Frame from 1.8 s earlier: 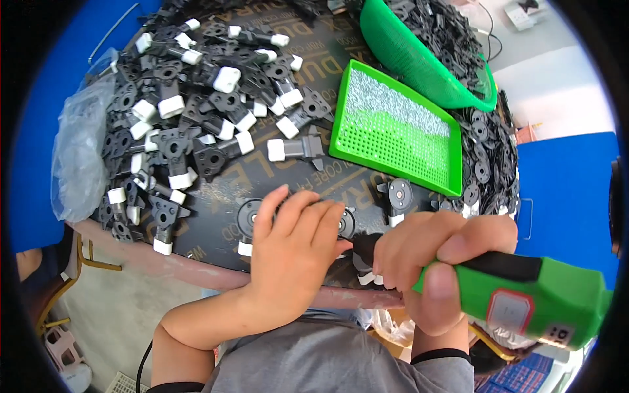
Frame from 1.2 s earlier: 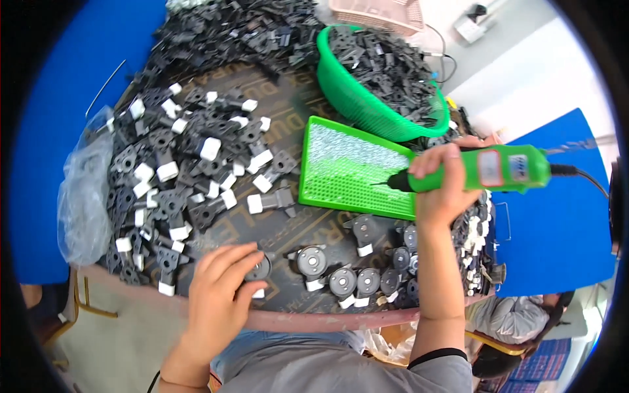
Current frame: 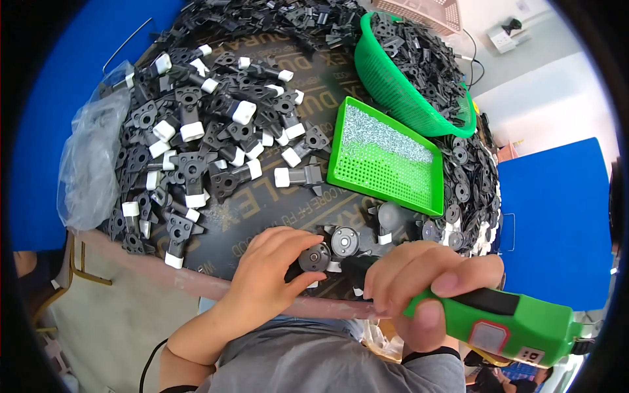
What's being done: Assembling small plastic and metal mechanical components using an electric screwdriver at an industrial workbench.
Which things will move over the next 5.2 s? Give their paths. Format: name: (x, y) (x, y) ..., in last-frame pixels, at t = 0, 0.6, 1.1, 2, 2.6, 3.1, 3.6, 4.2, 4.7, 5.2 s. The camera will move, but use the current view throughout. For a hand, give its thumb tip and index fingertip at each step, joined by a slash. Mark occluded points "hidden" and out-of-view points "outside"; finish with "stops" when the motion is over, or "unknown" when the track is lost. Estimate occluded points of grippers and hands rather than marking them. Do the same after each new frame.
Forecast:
green electric screwdriver: (467, 312) (450, 294) (454, 305) (442, 318) (437, 281) (431, 283) (482, 236) (468, 147) (491, 213) (418, 292)
left hand: (316, 277)/(316, 237) (319, 279)/(317, 240) (318, 283)/(320, 262) (317, 286)/(308, 272) (321, 280)/(316, 242) (322, 278)/(316, 244) (320, 280)/(312, 246) (320, 285)/(310, 235) (319, 285)/(316, 239) (318, 279)/(316, 241)
right hand: (400, 313)/(450, 279) (391, 302)/(429, 264) (446, 331)/(474, 288) (456, 364)/(480, 330) (414, 289)/(439, 252) (391, 308)/(420, 266) (489, 239)/(491, 198) (438, 117)/(448, 110) (516, 204)/(514, 155) (390, 315)/(423, 268)

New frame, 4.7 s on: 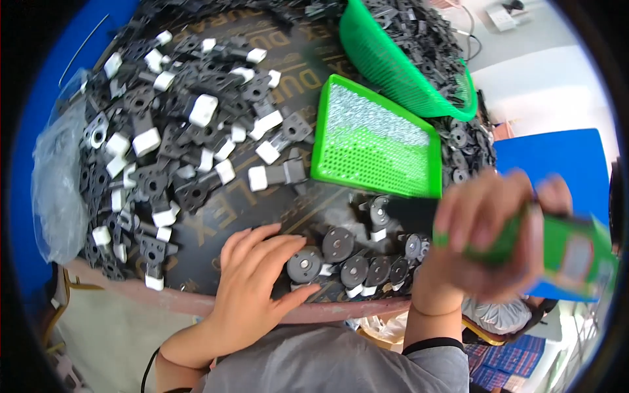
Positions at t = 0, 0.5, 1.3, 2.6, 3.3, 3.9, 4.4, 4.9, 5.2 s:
green electric screwdriver: (506, 241) (414, 340) (424, 322) (446, 340) (429, 337) (484, 303) (480, 144) (480, 152) (480, 328)
left hand: (308, 288)/(301, 242) (306, 282)/(301, 243) (303, 284)/(303, 244) (301, 275)/(299, 266) (310, 282)/(302, 240) (316, 279)/(303, 239) (310, 281)/(297, 238) (308, 286)/(297, 238) (310, 281)/(304, 232)
right hand: (534, 232)/(543, 176) (381, 360)/(422, 313) (403, 349)/(441, 301) (446, 376)/(485, 336) (383, 350)/(426, 299) (445, 291)/(475, 245) (458, 113)/(469, 106) (465, 122)/(477, 110) (499, 332)/(520, 295)

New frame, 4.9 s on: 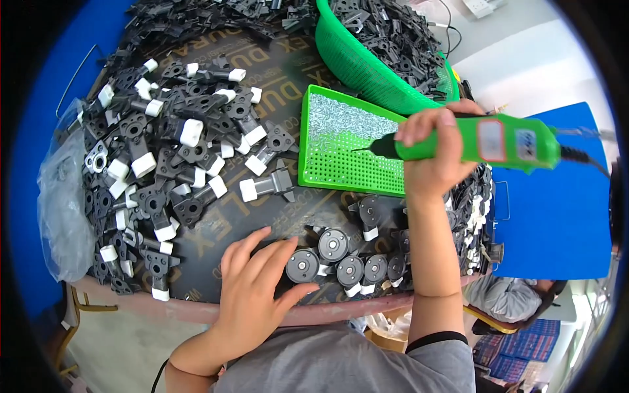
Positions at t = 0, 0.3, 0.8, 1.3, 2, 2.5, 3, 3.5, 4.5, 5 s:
green electric screwdriver: (464, 140) (496, 286) (476, 301) (455, 314) (461, 318) (459, 325) (458, 314) (511, 260) (497, 199) (497, 199)
black disc assembly with white tip: (350, 271) (350, 271) (350, 271) (350, 271) (350, 271) (350, 271) (350, 271) (350, 271) (350, 271) (341, 297)
left hand: (308, 288)/(292, 241) (309, 283)/(299, 235) (305, 279)/(302, 239) (306, 279)/(302, 239) (297, 281)/(297, 274) (306, 287)/(305, 255) (304, 278)/(301, 241) (286, 312)/(279, 280) outside (323, 317)/(326, 289)
right hand: (446, 111)/(456, 98) (493, 319)/(511, 278) unknown

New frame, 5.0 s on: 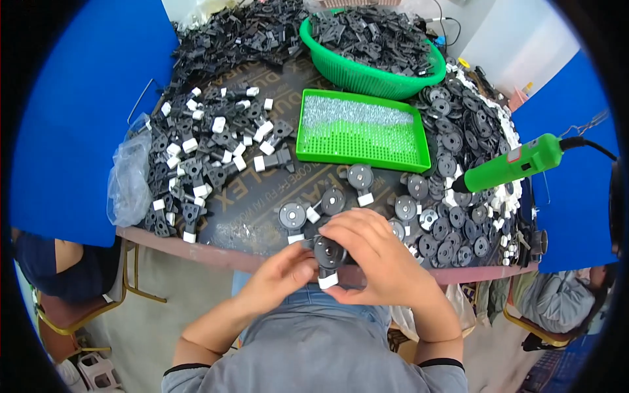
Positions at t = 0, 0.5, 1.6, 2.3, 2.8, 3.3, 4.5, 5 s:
black disc assembly with white tip: (332, 202) (332, 202) (356, 175) hidden hidden hidden hidden hidden
black disc assembly with white tip: (292, 216) (292, 216) (334, 205) hidden hidden hidden hidden hidden
black disc assembly with white tip: (329, 253) (335, 320) (343, 229) hidden hidden hidden hidden hidden
black disc assembly with white tip: (368, 230) (368, 230) (372, 203) hidden hidden hidden hidden hidden
bunch of black disc assemblies: hidden hidden (352, 205) (396, 266) (448, 303) hidden hidden hidden
left hand: (310, 270)/(322, 251) (327, 325)/(343, 318) (319, 237)/(367, 176) (384, 271)/(409, 230) (432, 324)/(458, 282) (398, 217)/(418, 196) (267, 185)/(246, 130) (245, 206)/(246, 178)
right hand: (334, 283)/(326, 230) (322, 339)/(329, 304) (338, 241)/(356, 209) (380, 294)/(408, 263) (442, 309)/(462, 292) (474, 279)/(474, 283) (454, 284)/(468, 267) (283, 211)/(278, 176)

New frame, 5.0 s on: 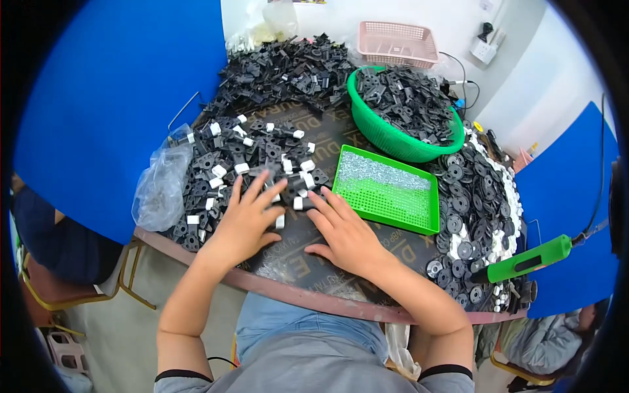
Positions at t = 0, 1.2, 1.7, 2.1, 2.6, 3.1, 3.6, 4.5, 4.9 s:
black bracket with white tip: (310, 202) (321, 234) (321, 234) (316, 239) (396, 283) (409, 276) (409, 279) hidden hidden
black bracket with white tip: hidden (313, 218) (313, 218) (314, 221) (330, 271) stops
left hand: (275, 237)/(281, 212) (320, 290)/(325, 267) (321, 292)/(329, 283) (302, 255)/(297, 211) (327, 279)/(326, 238) (343, 282)/(324, 232) (354, 276)/(361, 257) (314, 275)/(324, 245) (289, 250)/(287, 227)
right hand: (311, 247)/(312, 216) (341, 318)/(342, 302) (344, 331)/(343, 309) (323, 262)/(324, 231) (400, 279)/(397, 266) (393, 283)/(407, 255) (411, 277)/(421, 259) (394, 274)/(380, 262) (359, 254)/(353, 240)

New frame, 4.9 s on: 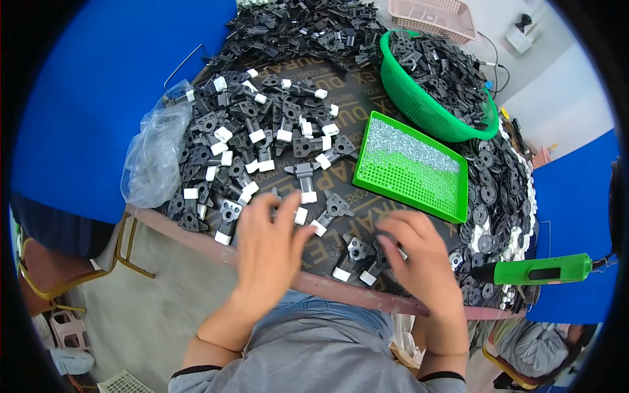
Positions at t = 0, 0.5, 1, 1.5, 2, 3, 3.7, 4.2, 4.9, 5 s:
black bracket with white tip: (305, 181) (301, 181) (427, 216) (414, 276) (408, 269) hidden hidden hidden hidden hidden
black bracket with white tip: (287, 211) (316, 242) stops
black bracket with white tip: (228, 219) (228, 219) (276, 218) (306, 203) (298, 199) stops
black bracket with white tip: hidden hidden hidden hidden hidden (244, 176) (256, 186) (276, 194) (264, 189) (302, 233)
left hand: (305, 231)/(304, 205) (272, 243)/(275, 232) (269, 240)/(272, 222) (310, 210)/(314, 189) (374, 303)/(395, 254) (258, 261)/(260, 250) (234, 206)/(224, 188) (288, 259)/(274, 261) (265, 200)/(251, 179) (294, 244)/(277, 211)
right hand: (385, 242)/(382, 226) (301, 205)/(301, 177) (419, 230)/(435, 189) (418, 284)/(427, 267) (411, 279)/(423, 259) (411, 266)/(405, 255) (345, 263)/(332, 243) (342, 275)/(335, 261) (327, 296)/(328, 279) (326, 291)/(340, 261)

